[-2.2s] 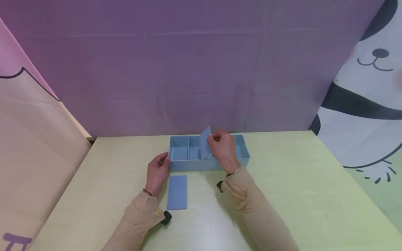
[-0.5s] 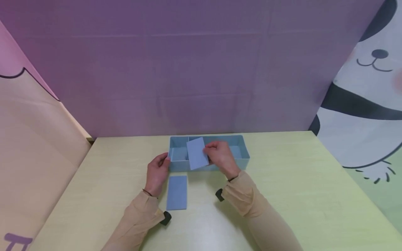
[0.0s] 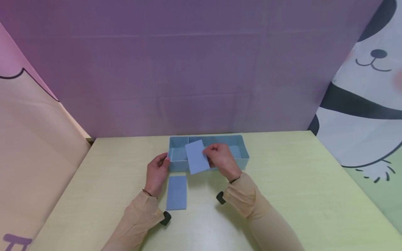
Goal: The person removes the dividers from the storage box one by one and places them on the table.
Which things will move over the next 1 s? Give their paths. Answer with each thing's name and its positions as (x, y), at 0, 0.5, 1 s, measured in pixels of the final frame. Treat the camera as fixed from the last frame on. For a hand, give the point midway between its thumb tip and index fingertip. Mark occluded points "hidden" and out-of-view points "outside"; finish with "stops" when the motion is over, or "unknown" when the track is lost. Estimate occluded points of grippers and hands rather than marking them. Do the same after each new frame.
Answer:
blue plastic divider: (197, 157) (197, 159) (200, 170)
right hand: (204, 152) (203, 156) (207, 165)

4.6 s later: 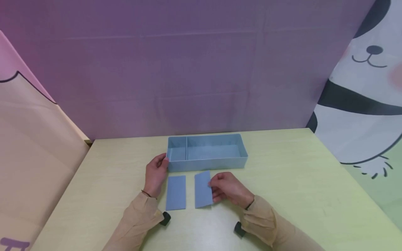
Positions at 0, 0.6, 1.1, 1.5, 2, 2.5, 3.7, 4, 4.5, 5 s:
right hand: (210, 185) (209, 186) (213, 186) (213, 188) (214, 188) (214, 188) (207, 187) (206, 184) (205, 175) (202, 170)

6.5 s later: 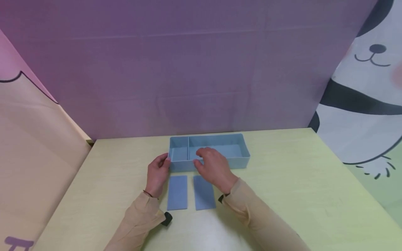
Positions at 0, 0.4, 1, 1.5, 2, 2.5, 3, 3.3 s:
right hand: (196, 158) (196, 156) (194, 153) (192, 152) stops

